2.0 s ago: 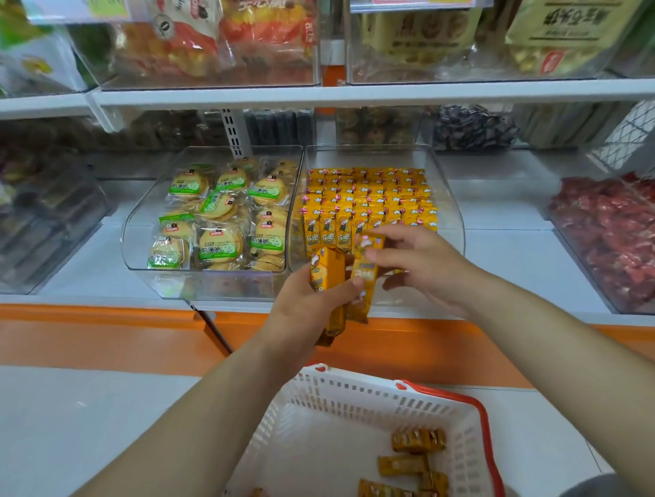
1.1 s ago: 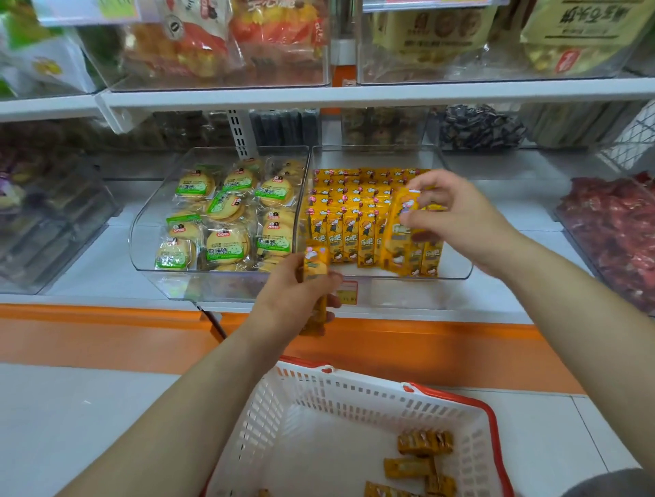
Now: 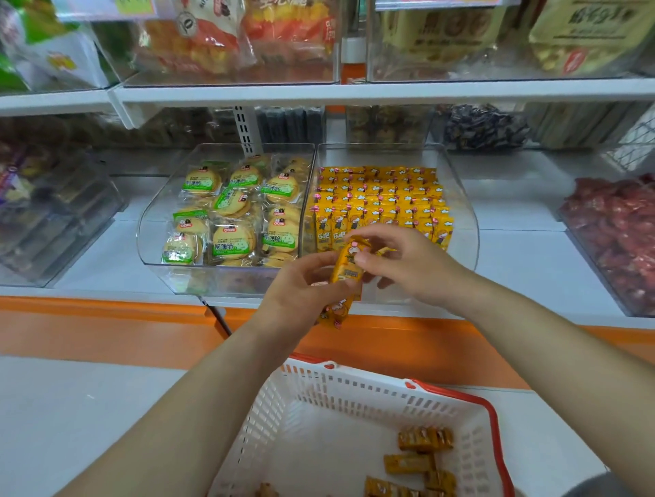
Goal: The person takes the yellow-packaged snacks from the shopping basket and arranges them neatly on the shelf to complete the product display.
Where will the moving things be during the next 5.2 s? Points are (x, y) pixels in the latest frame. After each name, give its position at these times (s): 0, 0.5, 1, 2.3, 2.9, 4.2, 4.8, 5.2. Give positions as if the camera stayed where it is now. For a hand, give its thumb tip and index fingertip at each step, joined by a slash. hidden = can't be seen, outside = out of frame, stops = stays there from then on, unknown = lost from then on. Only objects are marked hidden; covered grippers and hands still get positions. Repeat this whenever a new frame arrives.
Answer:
yellow snack packet: (347, 279) (401, 246) (390, 245) stops
yellow snack packet: (332, 294) (342, 257) (386, 247) hidden hidden hidden hidden hidden
yellow snack packet: hidden hidden hidden hidden hidden (376, 465) (363, 440) (365, 435)
yellow snack packet: hidden hidden hidden hidden hidden (353, 434) (351, 453) (348, 444)
yellow snack packet: hidden hidden hidden hidden hidden (341, 455) (335, 444) (326, 436)
left hand: (354, 279)/(353, 258) (346, 247)/(338, 222) (394, 245)/(380, 220) (351, 437)/(342, 426) (386, 485)/(380, 460) (339, 442)/(328, 435) (335, 423)/(335, 433) (343, 414)/(340, 424)
right hand: (353, 252)/(342, 238) (417, 230)/(417, 213) (429, 286)/(455, 208) (406, 435)/(408, 415) (421, 470)/(430, 442) (372, 481)/(382, 469) (347, 442)/(351, 440) (345, 429)/(343, 429)

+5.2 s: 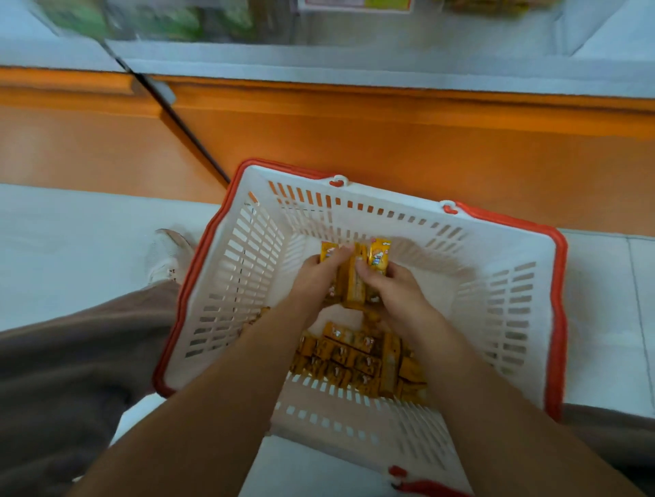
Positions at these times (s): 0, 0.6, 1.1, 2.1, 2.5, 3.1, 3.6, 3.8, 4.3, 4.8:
yellow snack packet: (378, 268) (409, 144) outside outside outside hidden hidden hidden hidden hidden
yellow snack packet: (355, 277) (323, 180) outside outside outside outside outside outside outside outside
yellow snack packet: hidden (288, 162) outside outside outside outside outside outside outside outside
yellow snack packet: (330, 268) (240, 133) outside outside outside outside outside outside outside outside
left hand: (352, 246)/(347, 258) (349, 117)/(316, 108) outside outside outside outside outside outside outside outside
right hand: (354, 261)/(351, 262) (384, 154)/(374, 116) outside outside outside outside outside outside outside outside

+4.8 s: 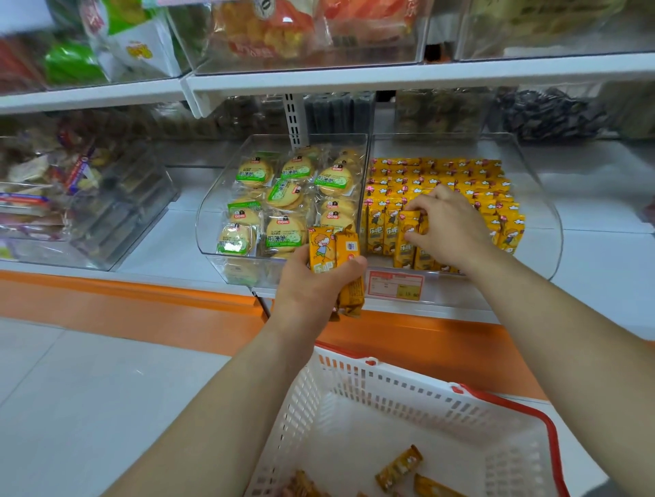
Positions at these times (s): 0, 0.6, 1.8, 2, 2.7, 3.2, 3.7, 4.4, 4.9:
yellow snack packet: (350, 273) (389, 267) (389, 242) (389, 239) (391, 244) (391, 244) (391, 244) hidden hidden
yellow snack packet: (323, 266) (358, 273) (329, 262) (333, 256) (386, 216) (374, 228) (375, 241) hidden hidden
left hand: (362, 256)/(347, 252) (378, 265)/(378, 249) (343, 257)/(325, 240) (344, 273)/(331, 242) (360, 255)/(344, 237) (376, 271)/(351, 253) (371, 268)/(352, 243) (374, 478)/(364, 456) (400, 478)/(394, 450)
right hand: (403, 233)/(407, 205) (385, 244)/(381, 219) (384, 233)/(389, 211) (386, 230)/(392, 203) (391, 193)/(403, 173) (369, 224)/(373, 202) (381, 230)/(388, 205) (417, 467)/(424, 454) (435, 490)/(444, 495)

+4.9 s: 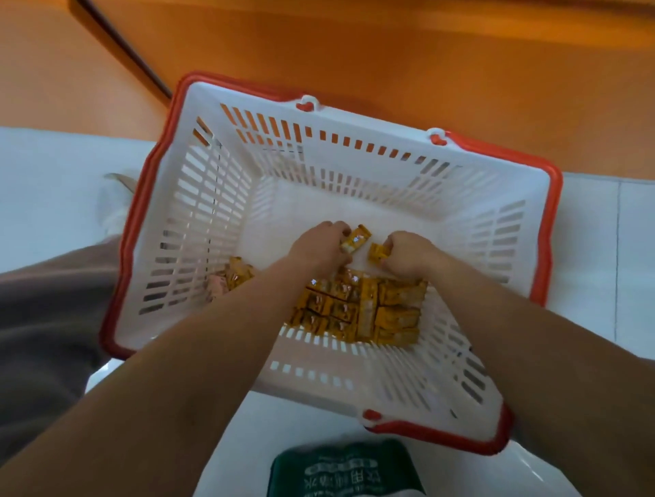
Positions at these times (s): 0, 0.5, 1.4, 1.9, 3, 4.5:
yellow snack packet: (389, 255) (393, 287) hidden hidden hidden hidden
yellow snack packet: (353, 241) (340, 275) hidden hidden hidden hidden
left hand: (350, 255)/(345, 231) (339, 294)/(334, 268) outside/(368, 1) unknown
right hand: (385, 262)/(394, 266) (396, 296)/(399, 284) (459, 15)/outside unknown

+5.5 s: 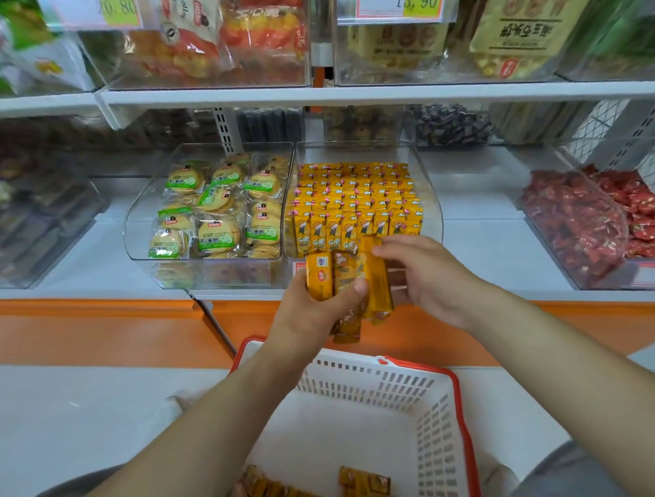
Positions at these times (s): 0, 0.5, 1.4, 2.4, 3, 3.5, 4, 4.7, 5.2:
yellow snack packet: (375, 277) (382, 275) (407, 236) hidden hidden hidden hidden hidden hidden
yellow snack packet: (347, 297) (349, 295) (324, 286) (355, 288) (360, 292) (376, 227) (378, 243) hidden hidden
yellow snack packet: (320, 285) (321, 284) (298, 274) (330, 280) (302, 260) (313, 275) (316, 276) (348, 265) (340, 272)
left hand: (369, 285)/(354, 268) (363, 285)/(351, 269) (337, 275)/(326, 262) (354, 289)/(351, 273) (323, 258)/(322, 253) (327, 267)/(329, 263) (328, 267)/(329, 262) (345, 274)/(341, 262) (348, 263)/(338, 250)
right hand: (366, 246)/(363, 247) (367, 252)/(359, 243) (391, 222)/(396, 199) (345, 252)/(339, 238) (334, 277)/(338, 265) (376, 224)/(383, 203) (377, 237)/(375, 208) (356, 256)/(339, 236) (344, 243)/(346, 232)

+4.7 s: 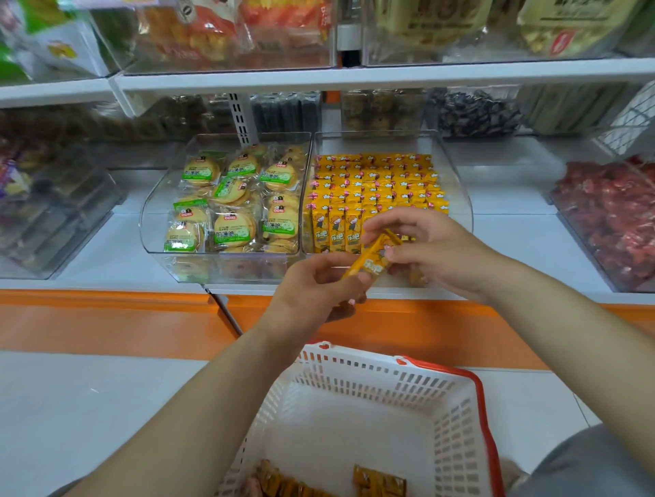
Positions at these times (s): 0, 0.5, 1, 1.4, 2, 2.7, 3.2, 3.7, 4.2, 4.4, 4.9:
yellow snack packet: (370, 262) (363, 270) (377, 231) (385, 240) hidden hidden hidden hidden hidden hidden hidden
bunch of yellow snack packets: hidden hidden hidden hidden hidden outside (338, 470) (338, 459) (353, 458) (346, 458) (343, 416)
bunch of yellow snack packets: hidden hidden hidden hidden outside (375, 488) (379, 457) (379, 445) (380, 452) (382, 445) (371, 432)
left hand: (367, 271)/(363, 259) (371, 260)/(360, 245) (384, 222)/(376, 198) (391, 238)/(379, 214) (358, 412)/(351, 397) outside/(351, 491) (348, 457)/(337, 455) (344, 451)/(334, 440) (360, 480)/(347, 444) (354, 458)/(339, 441) (364, 410)/(349, 389)
right hand: (379, 252)/(362, 231) (368, 238)/(370, 227) (438, 237)/(468, 184) (433, 260)/(459, 197) (399, 435)/(403, 421) outside/(384, 481) (363, 452)/(379, 433) (377, 434)/(390, 421) (374, 436)/(383, 441) (381, 428)/(389, 430) (363, 404)/(362, 385)

